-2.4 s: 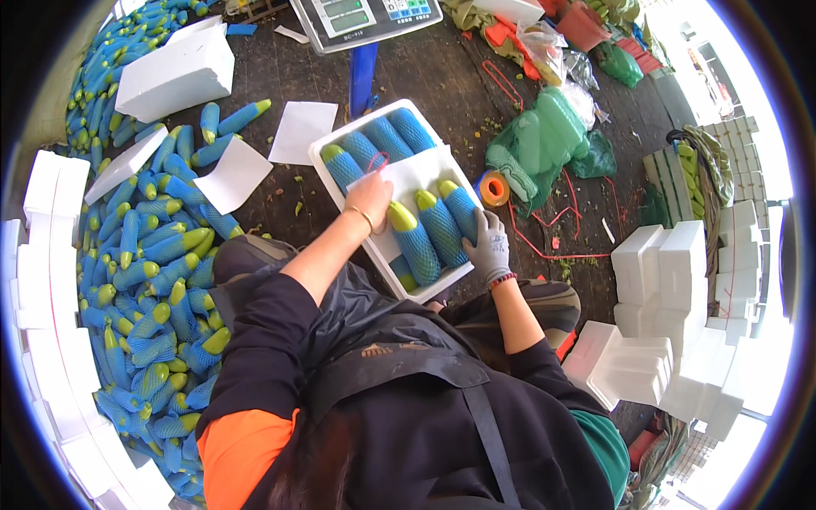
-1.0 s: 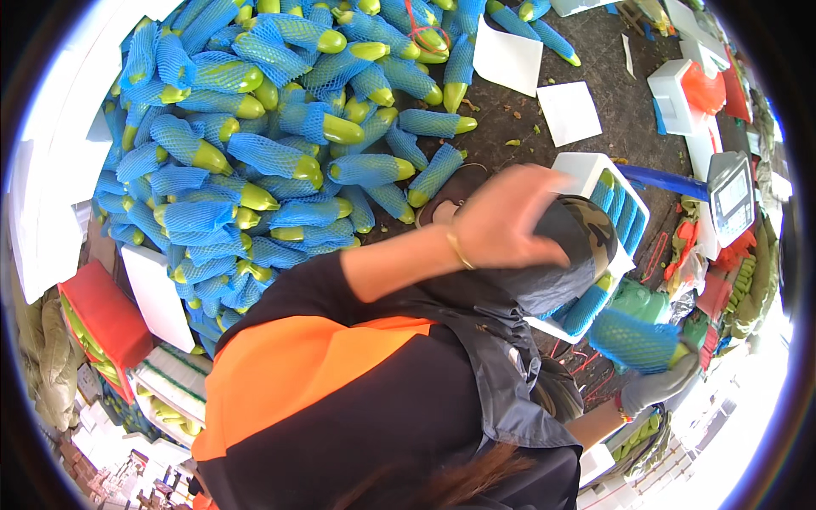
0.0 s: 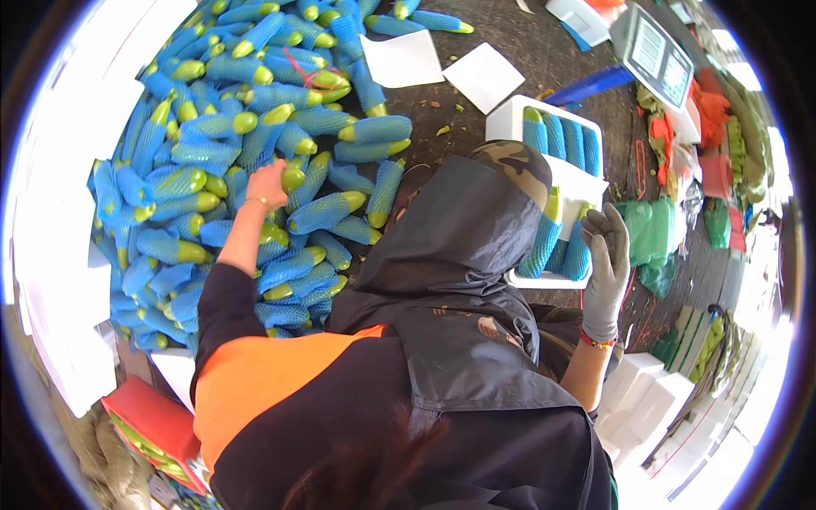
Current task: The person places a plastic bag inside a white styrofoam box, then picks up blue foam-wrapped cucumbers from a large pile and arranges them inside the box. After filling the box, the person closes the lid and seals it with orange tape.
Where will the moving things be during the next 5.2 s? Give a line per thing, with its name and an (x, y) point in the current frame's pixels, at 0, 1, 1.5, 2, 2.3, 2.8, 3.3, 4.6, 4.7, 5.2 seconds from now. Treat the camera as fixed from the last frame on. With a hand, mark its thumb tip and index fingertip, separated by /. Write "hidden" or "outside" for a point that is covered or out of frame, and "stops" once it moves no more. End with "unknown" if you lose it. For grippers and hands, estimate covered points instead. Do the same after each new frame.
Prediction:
blue foam-wrapped cucumber: (288, 176) (584, 253) (573, 239) (571, 224) (583, 217) stops
blue foam-wrapped cucumber: (543, 238) (543, 238) (543, 238) (543, 238) (543, 238) (543, 238) (543, 238) (406, 92) (352, 134) (377, 133)
left hand: (277, 196)/(284, 168) (532, 235)/(551, 227) (528, 227)/(537, 206) (524, 103)/(534, 89) (516, 93)/(509, 81) (492, 118)/(481, 115) (502, 107)/(499, 101) (398, 138)/(374, 100) (344, 164)/(336, 135) (354, 270)/(358, 263)
right hand: (605, 235)/(607, 208) (535, 262)/(589, 221) (552, 262)/(604, 221) (552, 245)/(576, 233) (578, 292)/(595, 295) (602, 257)/(587, 237) (612, 231)/(623, 223) (632, 213)/(656, 188) (623, 216)/(646, 191) (591, 203)/(606, 171)

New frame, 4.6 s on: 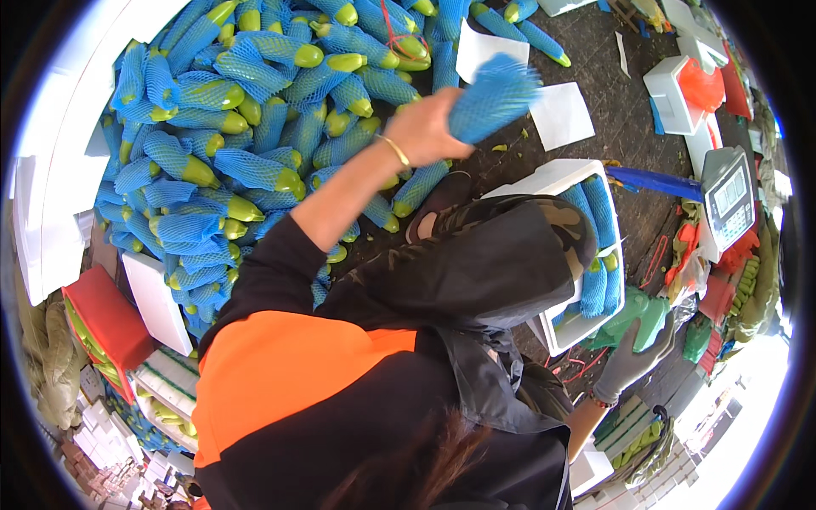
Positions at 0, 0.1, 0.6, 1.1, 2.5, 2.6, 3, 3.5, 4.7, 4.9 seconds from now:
white styrofoam box: (576, 249) (576, 249) (576, 249) (576, 249) (576, 249) (576, 249) (576, 249) (574, 260) (570, 269) (570, 269)
blue foam-wrapped cucumber: (491, 101) (414, 113) (438, 122) (438, 122) hidden hidden hidden hidden hidden hidden
blue foam-wrapped cucumber: (379, 212) (379, 212) (379, 212) (372, 209) (619, 284) (638, 326) (577, 302) stops
left hand: (470, 150)/(461, 98) (397, 144)/(400, 110) (358, 247)/(365, 242) (365, 213)/(379, 198) (522, 329)/(538, 293) (548, 353)/(564, 340) (656, 243)/(663, 241) (630, 209)/(640, 204) (565, 126)/(579, 123) (553, 72)/(564, 68)
right hand: (641, 321)/(672, 313) (633, 320)/(663, 311) (613, 297)/(641, 278) (600, 308)/(628, 290) (596, 358)/(607, 267) (609, 349)/(623, 295) (568, 320)/(592, 309) (595, 325)/(610, 321) (523, 437)/(525, 448) (474, 446)/(473, 458)

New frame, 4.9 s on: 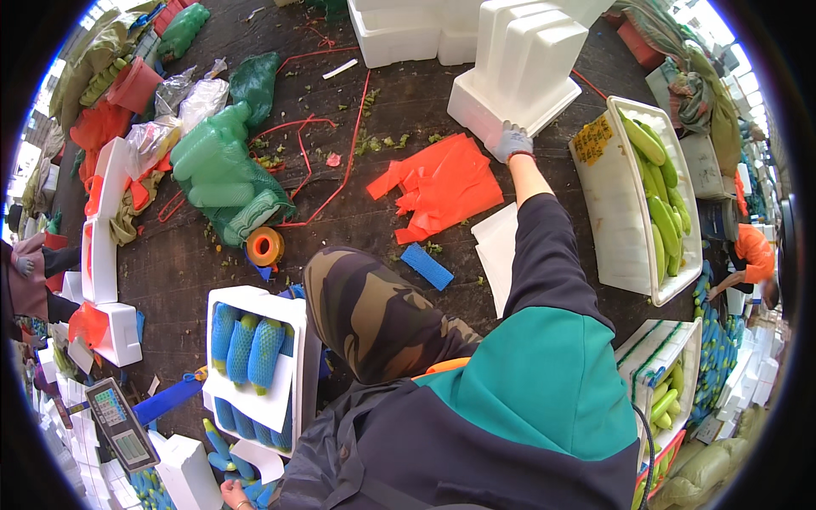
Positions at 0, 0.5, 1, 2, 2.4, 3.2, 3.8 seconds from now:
white styrofoam lid: hidden hidden hidden (114, 177) (254, 360) (270, 367) (260, 367)
stack of white styrofoam lids: (516, 74) (514, 99) (513, 125) (451, 110) stops
orange tape roll with blue dispenser: (264, 247) (264, 247) (264, 247) (264, 247) (264, 247) (264, 247) (287, 234)
left hand: (234, 475)/(227, 473) (268, 505)/(262, 504) (249, 497)/(244, 496) (193, 429)/(170, 416) (230, 433)/(238, 427) (268, 442)/(275, 441) (289, 404)/(258, 397)
right hand: (492, 147)/(507, 124) (501, 161)/(510, 149) (479, 185)/(491, 168) unknown

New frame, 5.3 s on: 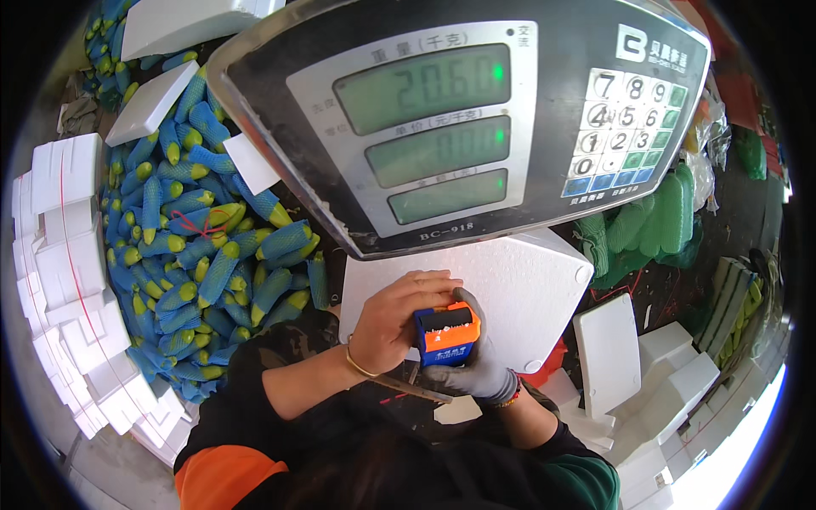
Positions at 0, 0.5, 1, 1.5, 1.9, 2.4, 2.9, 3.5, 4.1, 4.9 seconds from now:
white styrofoam box: (465, 312) (465, 312) (465, 312) (465, 312) (470, 276) (480, 277) (513, 269) (503, 281) (495, 320) (469, 316)
white styrofoam lid: (478, 296) (478, 296) (478, 296) (478, 296) (458, 292) (455, 283) (489, 295) (490, 296) (494, 320) (469, 316)
orange tape roll with blue dispenser: (446, 334) (369, 301) (396, 289) (425, 335) (498, 309) (455, 283) (447, 285) (571, 185) (392, 320) (420, 291)
left hand: (434, 322)/(457, 298) (303, 228)/(315, 227) (384, 247)/(373, 236) (379, 308)/(361, 286) (459, 279)/(464, 210) (434, 272)/(413, 229) (532, 198)/(514, 198) (538, 197)/(520, 201) (362, 249)/(371, 240) (384, 227)/(385, 237)
right hand: (427, 378)/(455, 295) (354, 318)/(361, 266) (392, 298)/(397, 258) (428, 354)/(435, 315) (492, 346)/(493, 315) (546, 284)/(552, 278) (509, 315)/(516, 267) (573, 196)/(581, 188) (439, 324)/(443, 282) (422, 296)/(442, 275)

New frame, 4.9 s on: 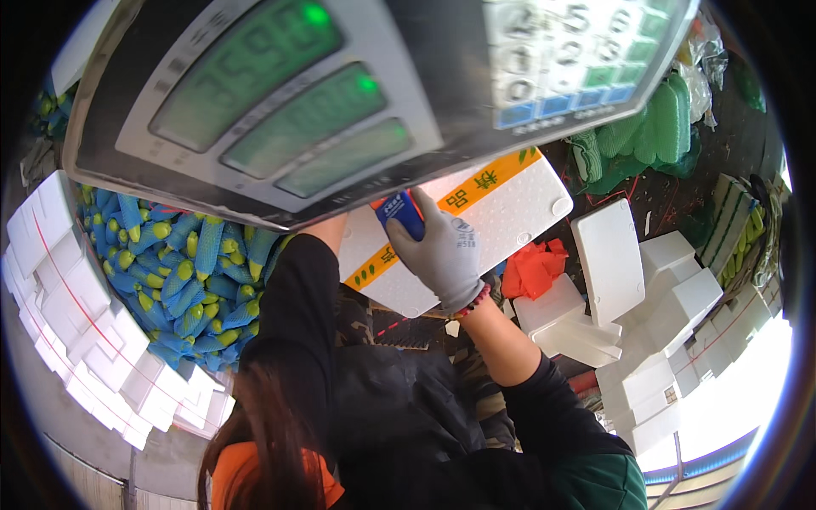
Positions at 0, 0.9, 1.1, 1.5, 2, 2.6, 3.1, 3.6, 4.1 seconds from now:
white styrofoam box: (459, 229) (441, 208) (441, 208) (441, 208) (441, 208) (449, 199) (491, 224) (435, 206) (407, 204)
white styrofoam lid: (459, 229) (444, 214) (444, 214) (444, 214) (444, 214) (450, 202) (496, 240) (431, 229) (400, 223)
orange tape roll with blue dispenser: (400, 214) (464, 244) (501, 284) (536, 225) (576, 121) (476, 275) (556, 185) (470, 285) (553, 219)
left hand: (355, 156)/(360, 164) (508, 253)/(506, 250) (522, 253)/(499, 255) (416, 226)/(417, 227) (338, 280)/(345, 287) (327, 251)/(312, 238) (402, 187)/(394, 116) (270, 165)/(247, 159) (241, 188)/(257, 191)
right hand: (396, 225)/(414, 199) (482, 245)/(480, 241) (547, 294)/(538, 274) (547, 231)/(549, 197) (585, 105)/(563, 72) (493, 266)/(503, 238) (577, 186)/(570, 155) (497, 273)/(493, 263) (546, 226)/(564, 217)

